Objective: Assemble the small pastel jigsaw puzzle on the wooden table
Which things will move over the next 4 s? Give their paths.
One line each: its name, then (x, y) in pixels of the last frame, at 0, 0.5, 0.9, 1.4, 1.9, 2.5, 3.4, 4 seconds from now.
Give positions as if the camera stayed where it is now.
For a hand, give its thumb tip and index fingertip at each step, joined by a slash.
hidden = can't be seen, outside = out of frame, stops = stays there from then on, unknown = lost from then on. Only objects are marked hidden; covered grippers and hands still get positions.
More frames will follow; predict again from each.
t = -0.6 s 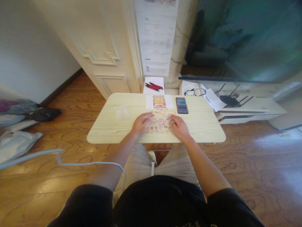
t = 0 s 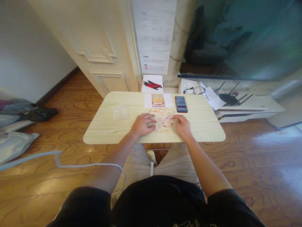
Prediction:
pile of pastel jigsaw pieces: (164, 121) (164, 121) (164, 121) (164, 121) (164, 121) (153, 122) (152, 122) (162, 120)
left hand: (154, 126)/(156, 123) (155, 128)/(160, 123) (156, 131)/(161, 124) (156, 130)/(160, 123) (156, 129)/(161, 121) (144, 115)/(149, 113) (139, 112)/(144, 112) (144, 114)/(147, 113)
right hand: (177, 123)/(172, 119) (175, 124)/(170, 125) (170, 125)/(167, 122) (168, 124)/(166, 119) (168, 124)/(166, 119) (163, 119)/(161, 116) stops

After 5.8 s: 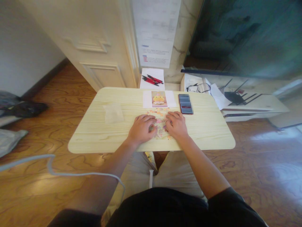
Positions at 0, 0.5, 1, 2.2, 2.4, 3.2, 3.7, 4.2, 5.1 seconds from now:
pile of pastel jigsaw pieces: (161, 125) (161, 125) (161, 125) (161, 125) (161, 125) (161, 125) (153, 125) (156, 125) (158, 125)
left hand: (156, 127)/(159, 122) (157, 129)/(160, 123) (156, 129)/(159, 122) (152, 122)/(156, 121) (152, 122)/(156, 121) (155, 124)/(157, 123) (136, 115)/(146, 113) (150, 118)/(153, 113) (153, 121)/(155, 117)
right hand: (168, 120)/(165, 117) (182, 119)/(177, 110) (182, 120)/(176, 117) (179, 120)/(174, 117) (177, 120)/(172, 117) (174, 121)/(171, 119) (167, 129)/(166, 119) (167, 131)/(164, 121) (157, 118)/(158, 109)

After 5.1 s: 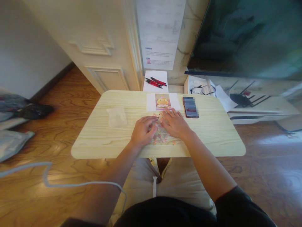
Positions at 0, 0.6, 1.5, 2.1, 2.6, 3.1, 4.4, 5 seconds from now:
left hand: (158, 125)/(159, 121) (157, 124)/(159, 121) (157, 124)/(159, 121) (150, 121)/(154, 119) (141, 117)/(150, 114) (155, 125)/(160, 125) (143, 122)/(148, 115) (148, 129)/(154, 123)
right hand: (161, 121)/(162, 112) (165, 117)/(167, 109) (169, 127)/(172, 118) (167, 130)/(170, 118) (169, 134)/(171, 122) (167, 138)/(166, 126) (169, 136)/(168, 124) (173, 133)/(170, 122)

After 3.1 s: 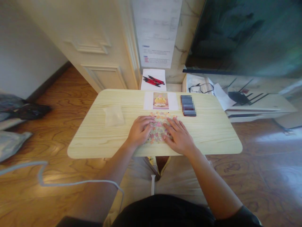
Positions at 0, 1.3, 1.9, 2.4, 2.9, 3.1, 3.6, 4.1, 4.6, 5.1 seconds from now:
left hand: (153, 124)/(157, 123) (140, 121)/(145, 114) (145, 128)/(151, 122) (150, 133)/(154, 124) (147, 132)/(153, 123) (146, 133)/(152, 125) (142, 127)/(147, 126) (143, 134)/(149, 131) (148, 135)/(150, 134) (146, 135)/(150, 134)
right hand: (164, 136)/(163, 124) (167, 135)/(166, 123) (170, 131)/(168, 121) (178, 129)/(173, 120) (180, 127)/(176, 121) (176, 128)/(173, 125) (172, 131)/(170, 127) (169, 136)/(165, 132) (144, 162)/(140, 150) (151, 144)/(151, 142)

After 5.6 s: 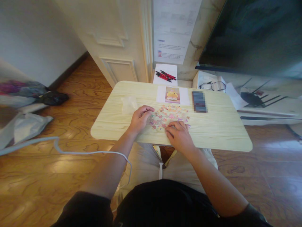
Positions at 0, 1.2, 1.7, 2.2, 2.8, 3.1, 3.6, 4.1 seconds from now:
small jigsaw piece with dark spot: hidden hidden hidden hidden hidden (169, 107) (169, 108) (166, 122)
left hand: (151, 112)/(154, 112) (160, 123)/(161, 121) (156, 121)/(160, 120) (156, 122)/(162, 122) (158, 124)/(162, 124) (160, 125)/(162, 123) (159, 125)/(163, 124) (162, 125)/(160, 124)
right hand: (167, 132)/(165, 130) (193, 127)/(187, 124) (188, 118)/(186, 117) (179, 106)/(177, 103) (173, 107)/(170, 107) (172, 107)/(172, 107) (172, 106)/(171, 108) (170, 122)/(168, 122)

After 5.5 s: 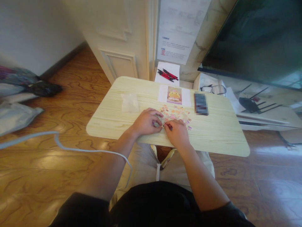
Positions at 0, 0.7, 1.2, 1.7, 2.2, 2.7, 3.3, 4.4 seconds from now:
small jigsaw piece with dark spot: hidden (185, 107) (183, 107) (163, 118) (164, 123) (163, 124) (165, 123) (166, 123)
right hand: (166, 125)/(165, 126) (186, 108)/(185, 108) (185, 109)/(183, 108) (166, 121)/(163, 119) (166, 124)/(165, 123) (164, 125)/(164, 124) (166, 123)/(164, 125) (169, 123)/(166, 122)

